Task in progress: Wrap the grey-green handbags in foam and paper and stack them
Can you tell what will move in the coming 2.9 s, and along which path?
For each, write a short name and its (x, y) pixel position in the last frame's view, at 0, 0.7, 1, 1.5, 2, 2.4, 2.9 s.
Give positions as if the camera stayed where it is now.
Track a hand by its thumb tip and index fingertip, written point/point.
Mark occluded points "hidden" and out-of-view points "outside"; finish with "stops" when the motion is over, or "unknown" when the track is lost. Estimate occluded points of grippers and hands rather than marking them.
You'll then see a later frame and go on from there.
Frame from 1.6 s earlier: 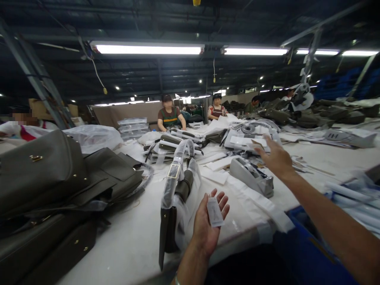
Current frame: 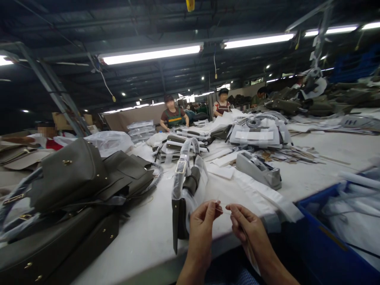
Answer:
white hang tag with string: (249, 252) (207, 201) (203, 204) (193, 212) (175, 210) (174, 190) (175, 198)
left hand: (215, 204)/(221, 205) (185, 183)/(186, 178) (183, 184)/(183, 176) (158, 191)/(163, 183) (165, 191)/(162, 180) (165, 192)/(165, 180) (173, 195)/(169, 183)
right hand: (232, 207)/(227, 210) (187, 179)/(184, 182) (184, 180)/(180, 181) (192, 195)/(185, 193) (186, 206)/(175, 198) (182, 191)/(177, 188) (178, 191)/(174, 194)

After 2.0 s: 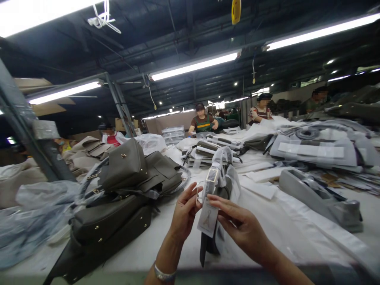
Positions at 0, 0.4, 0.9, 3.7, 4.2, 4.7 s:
grey-green handbag with wrapped handles: (217, 204) (217, 204) (215, 207) (216, 118) (212, 132) (212, 132)
white hang tag with string: (208, 218) (207, 197) (209, 205) hidden hidden hidden
left hand: (198, 196)/(195, 184) (199, 197)/(197, 184) (206, 201)/(202, 188) (203, 115)/(205, 117) (208, 129)/(206, 130) (207, 138)/(205, 139)
right hand: (219, 216)/(209, 204) (217, 199)/(210, 195) (212, 199)/(207, 200) unknown

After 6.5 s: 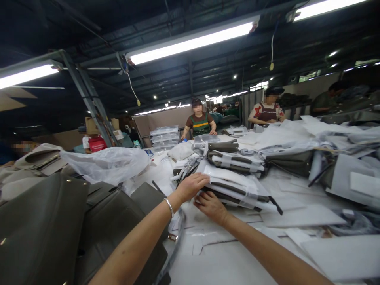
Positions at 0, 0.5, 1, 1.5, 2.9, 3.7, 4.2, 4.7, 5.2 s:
left hand: (204, 186)/(211, 183) (204, 186)/(210, 186) (204, 188)/(209, 187) (206, 190)/(205, 190) (205, 186)/(205, 189) (205, 185)/(206, 188) (204, 185)/(204, 182) (203, 183)/(208, 181) (204, 183)/(212, 181)
right hand: (197, 204)/(194, 203) (204, 210)/(200, 214) (207, 189)/(204, 189) (209, 173)/(209, 176) (210, 174)/(209, 175) (209, 175)/(210, 176) (210, 176)/(212, 169) (208, 173)/(211, 167) (208, 175)/(212, 173)

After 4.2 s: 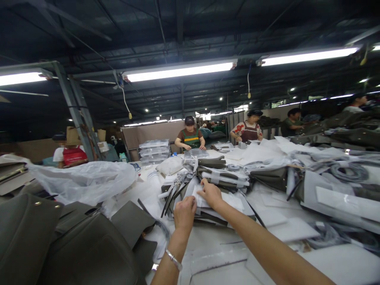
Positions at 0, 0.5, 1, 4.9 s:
left hand: (193, 202)/(194, 199) (193, 200)/(198, 198) (194, 200)/(201, 198) (201, 206)/(199, 198)

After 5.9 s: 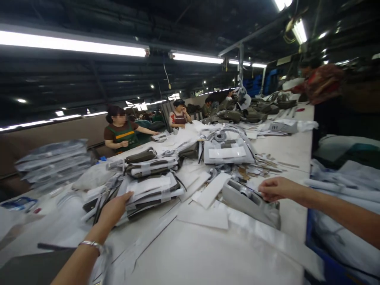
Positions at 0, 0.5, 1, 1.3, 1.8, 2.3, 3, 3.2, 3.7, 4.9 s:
piece of clear tape: hidden (277, 205) (275, 199) (286, 207) (295, 209) (210, 198) (125, 190) (125, 190) (127, 190) (129, 191)
left hand: (123, 202)/(133, 193) (122, 201)/(131, 193) (122, 202)/(131, 192) (124, 200)/(131, 192) (124, 198)/(131, 192) (132, 199)/(132, 193) (127, 200)/(133, 196) (127, 200)/(133, 195) (126, 203)/(134, 196) (126, 206)/(132, 201)
right hand: (259, 185)/(263, 196) (284, 205)/(287, 214) (281, 199)/(291, 210) (289, 206)/(298, 218) (302, 212)/(300, 213) (217, 203)/(215, 204) (131, 189)/(133, 189) (133, 188)/(133, 188) (134, 188)/(134, 185) (126, 184)/(128, 180)

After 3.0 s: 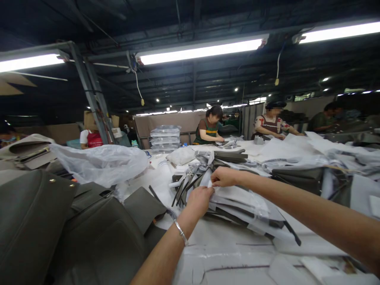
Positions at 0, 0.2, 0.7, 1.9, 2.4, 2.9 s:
right hand: (215, 186)/(215, 186) (216, 186)/(214, 185) (215, 186)/(215, 182) (208, 176)/(210, 174) (215, 188)/(212, 177) (209, 173)/(210, 169)

